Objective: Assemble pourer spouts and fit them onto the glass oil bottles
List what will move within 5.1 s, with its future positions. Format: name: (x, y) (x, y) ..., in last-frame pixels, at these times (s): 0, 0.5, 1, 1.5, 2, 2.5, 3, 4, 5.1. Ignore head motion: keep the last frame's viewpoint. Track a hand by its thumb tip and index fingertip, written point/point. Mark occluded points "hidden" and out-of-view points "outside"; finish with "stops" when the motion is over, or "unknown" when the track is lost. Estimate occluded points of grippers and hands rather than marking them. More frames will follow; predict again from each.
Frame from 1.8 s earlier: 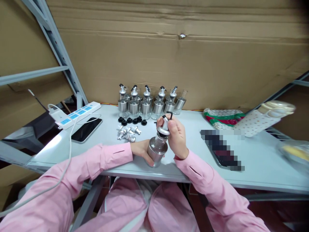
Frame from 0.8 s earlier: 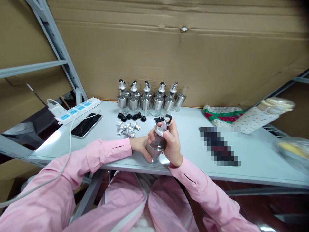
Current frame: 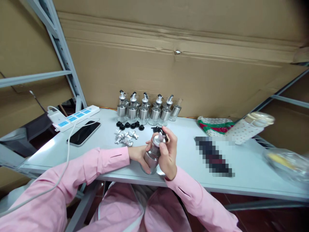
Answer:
glass oil bottle with steel sleeve: (152, 158) (161, 150) (179, 117) (176, 116) (178, 118) stops
assembled pourer with black lever: (159, 138) (184, 129) (189, 102) (184, 102) stops
silver pourer spout: hidden hidden hidden hidden (133, 133) (155, 129) (153, 138) (153, 142) (153, 143)
left hand: (151, 176)/(159, 163) (153, 173)/(163, 156) (155, 161)/(160, 152) (156, 161)/(159, 156) (157, 160)/(159, 156) (157, 156)/(159, 153) (155, 139)/(158, 153) (158, 141)/(152, 151) (159, 141)/(153, 152)
right hand: (157, 142)/(162, 128) (169, 130)/(189, 119) (183, 102)/(192, 95) (179, 105)/(189, 96) (136, 136)/(132, 132) (155, 134)/(151, 126) (155, 142)/(151, 137) (158, 139)/(156, 140) (159, 137)/(157, 139)

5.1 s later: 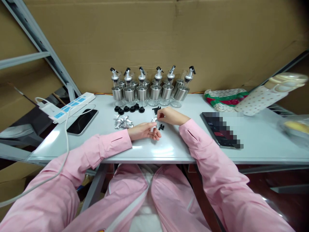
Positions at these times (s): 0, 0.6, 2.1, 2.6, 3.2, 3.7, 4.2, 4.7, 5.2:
silver pourer spout: (154, 124) (154, 123) (153, 123) (151, 124) (152, 125) (152, 125) (152, 123) (146, 113) (143, 117)
left hand: (159, 122)/(154, 134) (159, 121)/(155, 133) (156, 123)/(153, 132) (156, 123)/(153, 132) (154, 125)/(158, 129) (155, 126)/(151, 134) (154, 124)/(153, 132) (159, 129)/(156, 133) (159, 129)/(156, 133)
right hand: (160, 118)/(158, 120) (159, 116)/(155, 116) (158, 122)/(157, 117) (154, 119)/(158, 119) (157, 120)/(149, 121) (156, 120)/(151, 121) (154, 120)/(148, 121) (144, 106)/(142, 109) (140, 112)/(138, 108)

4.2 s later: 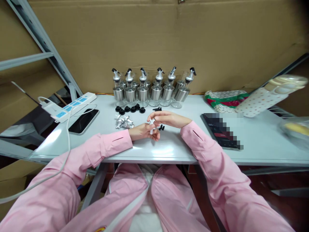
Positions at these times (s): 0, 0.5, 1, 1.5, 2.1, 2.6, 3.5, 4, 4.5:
silver pourer spout: (152, 123) (147, 113) (143, 117) (155, 110) (159, 116) (162, 114) (164, 110) (162, 111) (156, 111)
black ribbed stopper: (142, 110) (142, 110) (141, 110) (147, 111) (149, 118) stops
left hand: (154, 124)/(153, 132) (159, 129)/(157, 133) (159, 129)/(157, 133) (158, 123)/(158, 130) (151, 113)/(161, 129) (153, 116)/(158, 130) (149, 117)/(152, 122) (147, 117)/(150, 123) (146, 114)/(145, 127)
right hand: (154, 120)/(148, 121) (144, 106)/(143, 109) (141, 112)/(139, 109) (152, 102)/(155, 108) (155, 107)/(156, 114) (158, 104)/(156, 113) (161, 99)/(159, 108) (160, 101)/(158, 109) (157, 107)/(157, 108)

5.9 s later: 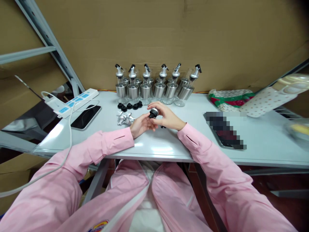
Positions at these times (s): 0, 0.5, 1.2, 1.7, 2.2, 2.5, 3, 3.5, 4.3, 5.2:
silver pourer spout: (155, 110) (156, 111) (155, 111) (154, 111) (153, 110) (154, 111) (155, 112) (158, 114) (157, 116) (154, 118)
left hand: (151, 112)/(156, 122) (152, 112)/(158, 123) (152, 113)/(158, 124) (152, 112)/(158, 123) (152, 112)/(157, 122) (153, 113)/(157, 125) (153, 112)/(157, 125) (154, 113)/(157, 120) (155, 119)/(159, 124) (153, 122)/(155, 130)
right hand: (152, 120)/(148, 111) (148, 120)/(147, 112) (152, 119)/(149, 112) (149, 119)/(148, 112) (152, 118)/(145, 107) (152, 119)/(147, 111) (150, 118)/(148, 114) (152, 119)/(150, 114) (159, 119)/(148, 117) (158, 123)/(146, 120)

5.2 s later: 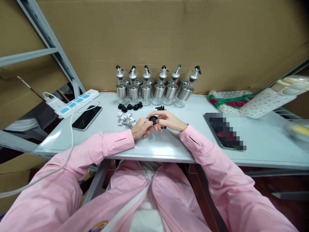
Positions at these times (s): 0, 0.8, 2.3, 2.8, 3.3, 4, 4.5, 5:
small black spout lever: hidden hidden (164, 111) (164, 111) (164, 111) (165, 113) (159, 112) (158, 115)
left hand: (154, 122)/(155, 131) (152, 124)/(150, 133) (155, 126)/(157, 121) (155, 123)/(160, 121) (155, 125)/(154, 111) (153, 124)/(154, 114) stops

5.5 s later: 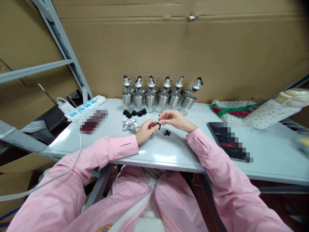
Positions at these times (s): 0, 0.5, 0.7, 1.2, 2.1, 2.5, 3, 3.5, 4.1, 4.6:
left hand: (159, 126)/(158, 126) (162, 126)/(159, 127) (161, 126)/(158, 127) (160, 124)/(155, 124) (160, 125)/(156, 121) (161, 127)/(156, 125) (161, 128)/(156, 127) (161, 128)/(155, 124) (162, 126)/(157, 122) (166, 132)/(160, 128)
right hand: (159, 123)/(160, 121) (157, 125)/(159, 124) (158, 125)/(157, 124) (159, 127)/(154, 124) (160, 127)/(154, 123) (161, 130)/(158, 126) (160, 132)/(160, 127) (159, 133)/(160, 128) (159, 130)/(158, 126) (162, 126)/(159, 123)

